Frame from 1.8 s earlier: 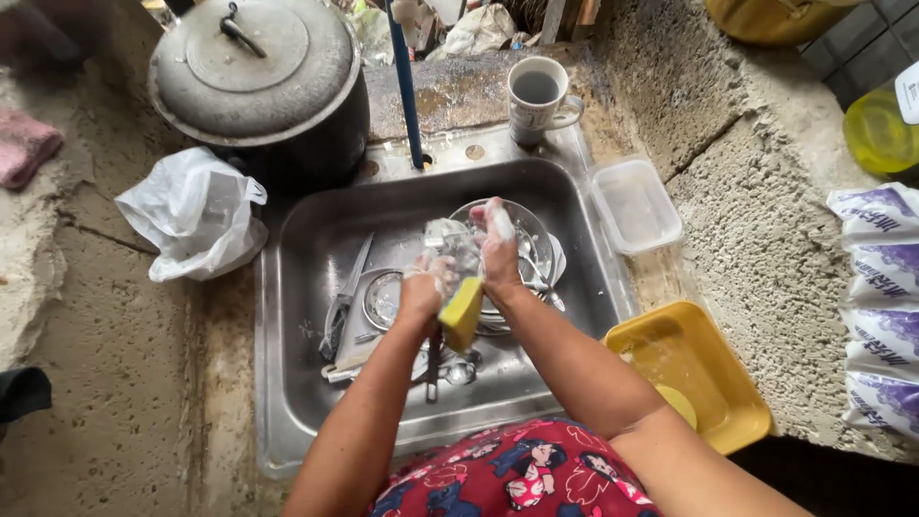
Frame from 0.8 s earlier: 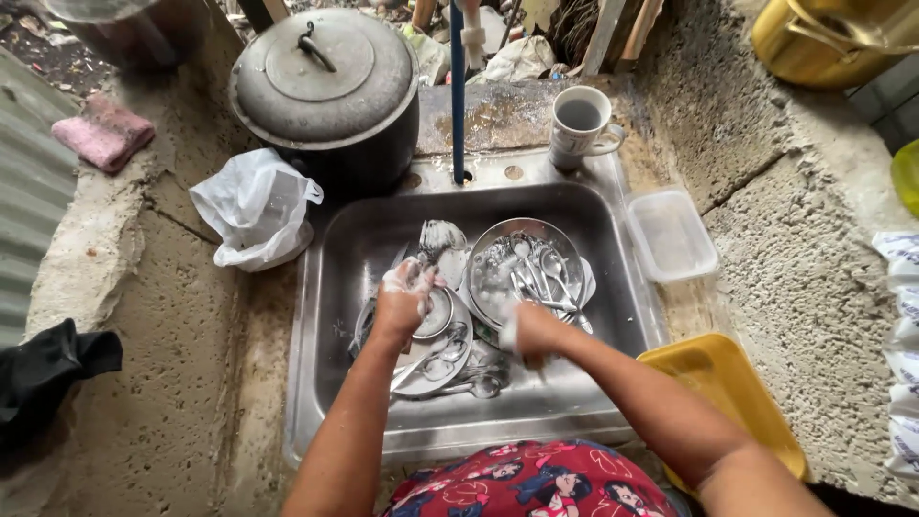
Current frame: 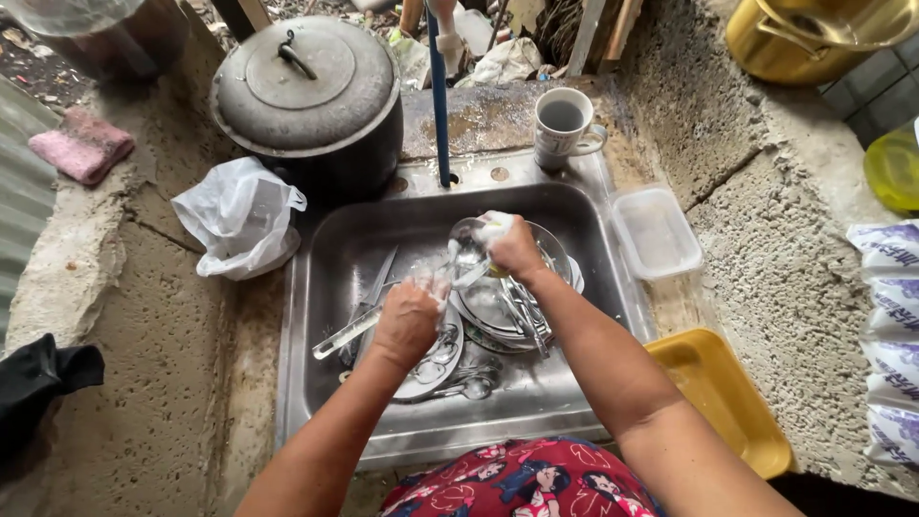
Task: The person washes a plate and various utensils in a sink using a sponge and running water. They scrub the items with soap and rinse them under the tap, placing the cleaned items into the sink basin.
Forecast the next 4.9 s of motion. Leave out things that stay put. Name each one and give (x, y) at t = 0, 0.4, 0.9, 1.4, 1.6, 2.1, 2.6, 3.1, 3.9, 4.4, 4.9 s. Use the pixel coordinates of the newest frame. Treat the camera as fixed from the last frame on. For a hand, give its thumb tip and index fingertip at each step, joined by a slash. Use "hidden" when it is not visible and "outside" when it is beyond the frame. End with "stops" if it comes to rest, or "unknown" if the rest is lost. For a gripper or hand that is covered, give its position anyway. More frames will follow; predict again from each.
yellow soapy sponge: (494, 247) (489, 255) (455, 233) (454, 214) (449, 229) (464, 219) (450, 256) (476, 226) (470, 248) (447, 272) (478, 291)
slotted turner with brown handle: (409, 302) (413, 297) (423, 274) (427, 280) (418, 267) (433, 286) (426, 301) (428, 319) (443, 308) (448, 323) (376, 327)
steel ladle: (404, 294) (423, 284) (428, 264) (440, 244) (431, 246) (442, 253) (430, 268) (424, 279) (436, 264) (437, 292) (377, 310)
left hand: (434, 306)/(440, 299) (429, 286)/(432, 290) (425, 260)/(432, 263) (444, 258)/(445, 262) (427, 268)/(430, 271) (446, 261)/(448, 267) (445, 283)/(434, 267) (447, 283)/(439, 278) (463, 270)/(457, 266) (424, 270)/(435, 268) (380, 302)/(382, 312)
right hand: (478, 244)/(473, 231) (483, 250)/(479, 224) (451, 260)/(452, 191) (445, 205)/(449, 195) (443, 224)/(447, 209) (458, 226)/(463, 209) (438, 257)/(445, 235) (464, 218)/(471, 207) (445, 238)/(459, 239) (445, 257)/(444, 251) (468, 299)/(481, 304)

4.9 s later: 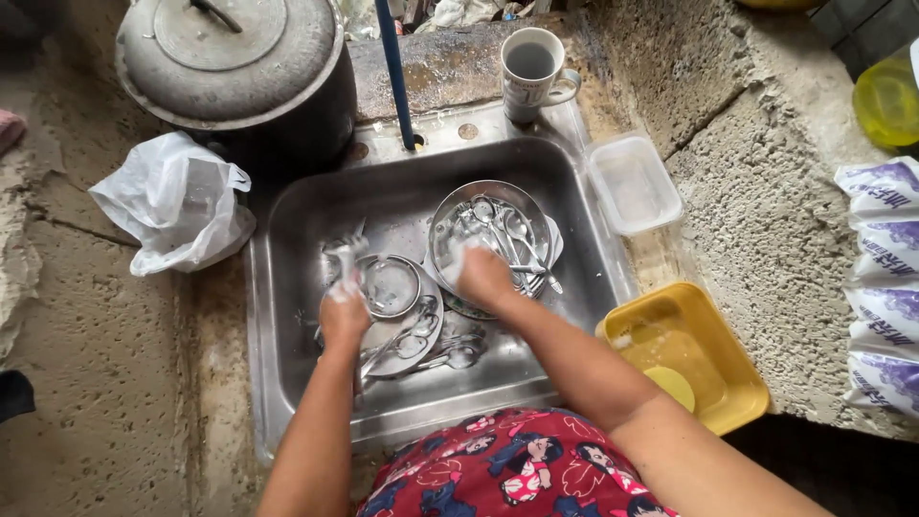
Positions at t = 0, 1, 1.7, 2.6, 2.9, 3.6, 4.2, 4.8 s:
yellow soapy sponge: (454, 263) (467, 253) (441, 224) (463, 199) (425, 250) (439, 246) (444, 226) (446, 243)
steel ladle: (346, 294) (323, 365) stops
bunch of steel forks: (505, 258) (440, 265) (413, 266) (400, 277) (414, 277) (403, 258) (387, 274) (395, 262)
left hand: (350, 283)/(353, 293) (467, 246)/(463, 247) (422, 244)/(417, 258) (424, 268)/(425, 266) (442, 307)/(443, 302) (405, 258)/(407, 267) (411, 284)/(419, 278) (414, 273)/(414, 284)
right hand: (444, 273)/(458, 275) (449, 267)/(449, 262) (433, 196)/(421, 202) (433, 207)/(443, 184) (397, 260)/(406, 251) (423, 236)/(423, 220) (434, 235)/(431, 224) (439, 227)/(439, 226)

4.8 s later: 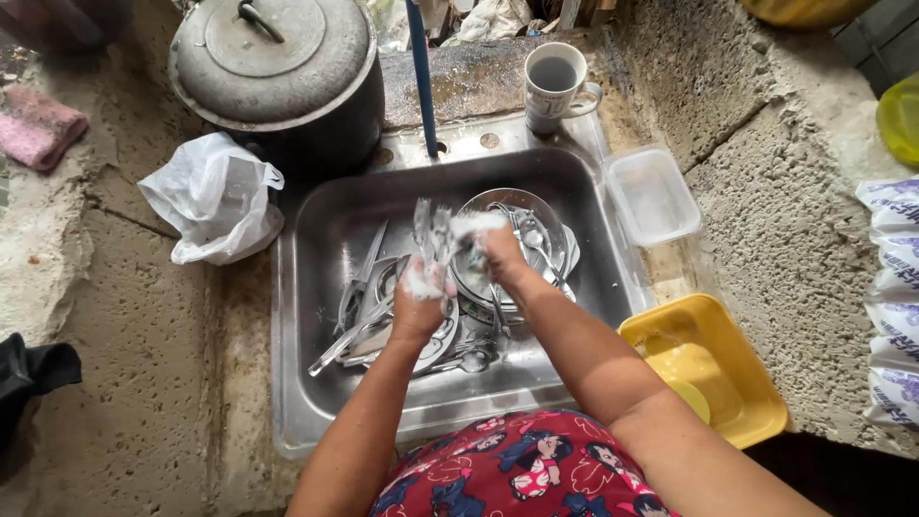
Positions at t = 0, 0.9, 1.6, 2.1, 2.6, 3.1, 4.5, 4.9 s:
yellow soapy sponge: (474, 241) (468, 224) (439, 285) (427, 322) (497, 282) (499, 272) (542, 237) (540, 224)
bunch of steel forks: (427, 256) (421, 266) (428, 304) (396, 298) (391, 318) (406, 321) stops
bunch of steel forks and spoons: hidden hidden (516, 262) (516, 262) (515, 263) (483, 298) (513, 274) (488, 258)
left hand: (443, 266)/(442, 278) (433, 289)/(439, 298) (406, 279)/(411, 292) (381, 253)/(390, 256) (401, 299)/(385, 304) (479, 306)/(472, 299) (531, 283)/(530, 304) (482, 281)/(478, 296)
right hand: (468, 226)/(468, 226) (454, 226)/(459, 229) (439, 304)/(418, 301) (406, 331)/(411, 331) (497, 285)/(509, 290) (501, 271)/(514, 279) (529, 267)/(533, 246) (521, 226)/(521, 211)

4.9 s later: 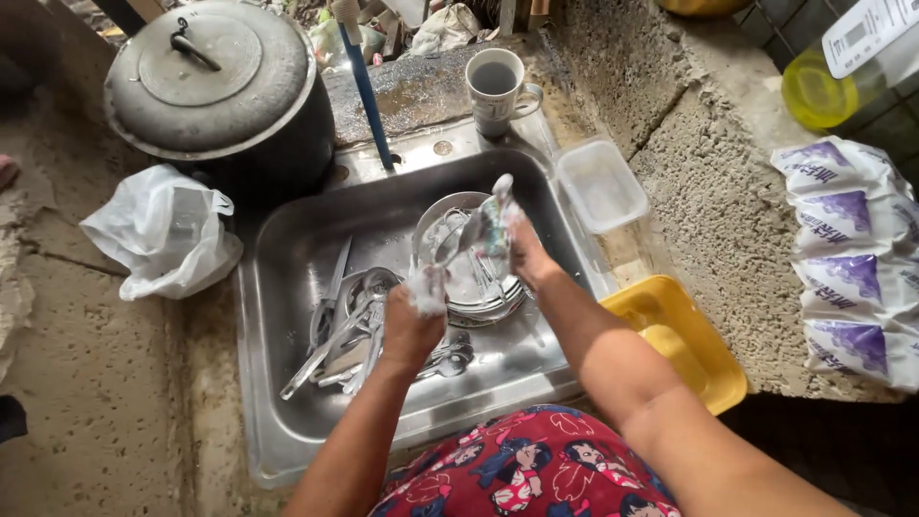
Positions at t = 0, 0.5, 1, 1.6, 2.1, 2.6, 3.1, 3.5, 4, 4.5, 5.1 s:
yellow soapy sponge: (494, 225) (456, 238) (429, 243) (428, 226) (419, 243) (408, 268) (399, 319) (482, 257) (460, 279) (409, 263) (423, 243)
bunch of steel forks and spoons: (444, 263) (422, 277) (400, 282) (395, 261) (389, 259) (371, 280) (342, 307) (376, 346) (376, 346) hidden hidden
bunch of steel spoons: hidden hidden hidden (477, 253) (477, 253) (477, 253) (477, 253) (480, 246) (449, 293) (417, 273) (382, 268)
left hand: (442, 286)/(441, 301) (433, 283)/(428, 295) (396, 291)/(396, 303) (404, 269)/(413, 280) (403, 267)/(411, 281) (391, 268)/(399, 280) (339, 279)/(351, 290) (348, 334)/(347, 339) (414, 296)/(415, 302) (433, 308)/(435, 304) (401, 273)/(397, 279)
right hand: (476, 230)/(475, 215) (458, 248)/(452, 238) (442, 251)/(443, 241) (411, 226)/(407, 229) (392, 251)/(392, 241) (397, 272)/(391, 281) (385, 355)/(386, 342) (487, 269)/(496, 269) (439, 295)/(440, 289) (383, 281)/(389, 267) (397, 262)/(394, 255)

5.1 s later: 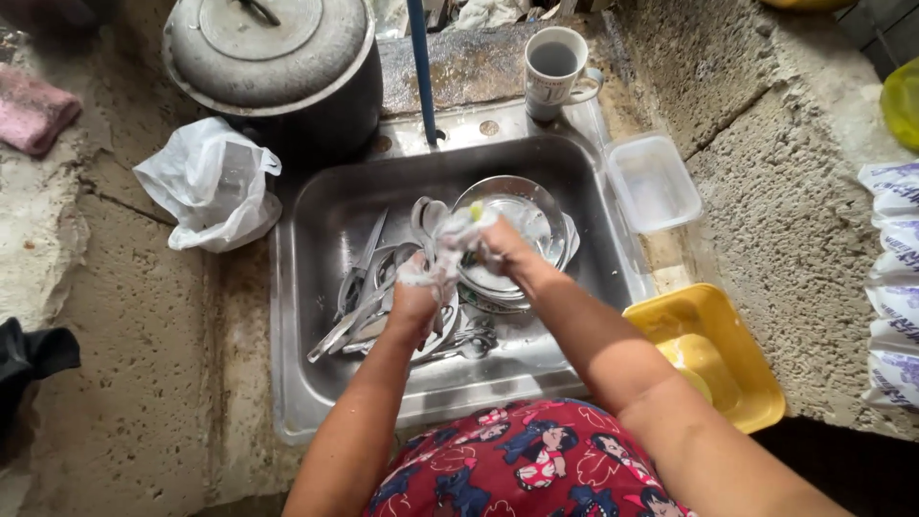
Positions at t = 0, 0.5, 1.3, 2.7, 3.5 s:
yellow soapy sponge: (470, 230) (473, 218) (443, 270) (433, 274) (490, 198)
bunch of steel spoons: (428, 251) (415, 275) (415, 271) (417, 290) (419, 271)
left hand: (445, 258)/(440, 264) (430, 286)/(425, 291) (435, 288)/(433, 293) (423, 302)/(420, 296) (421, 280)/(426, 291)
right hand: (441, 246)/(438, 239) (453, 232)/(462, 217) (442, 280)/(434, 264) (439, 284)/(437, 275) (471, 202)/(475, 182)

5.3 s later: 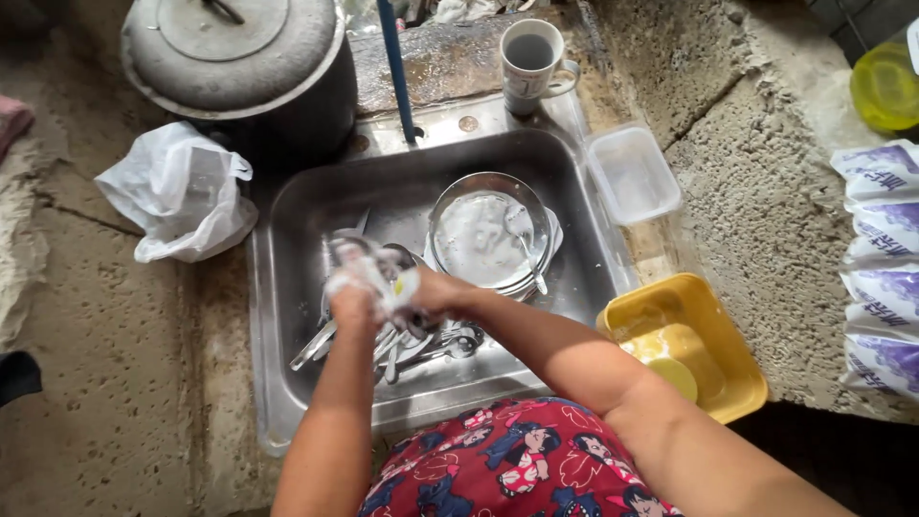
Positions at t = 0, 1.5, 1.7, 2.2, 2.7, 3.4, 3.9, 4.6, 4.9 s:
yellow soapy sponge: (401, 290) (465, 172) (437, 224) (439, 200) (472, 276) (699, 353) (699, 353) hidden hidden
bunch of steel spoons: (366, 276) (404, 326) stops
single steel spoon: (527, 244) (411, 249) (417, 241) (412, 214) (350, 211) hidden hidden hidden hidden
left hand: (358, 250)/(361, 265) (409, 256)/(416, 265) (422, 249)/(428, 263) (422, 226)/(418, 227) (325, 197)/(331, 193) (411, 126)/(427, 143) (461, 79)/(465, 78) (446, 117)/(457, 130) (463, 138)/(454, 122)
right hand: (397, 314)/(394, 309) (417, 221)/(418, 201) (405, 226)/(407, 209) (414, 237)/(413, 218) (457, 299)/(466, 288) (513, 59)/(547, 42) outside (399, 106)/(383, 102) (396, 82)/(419, 65)

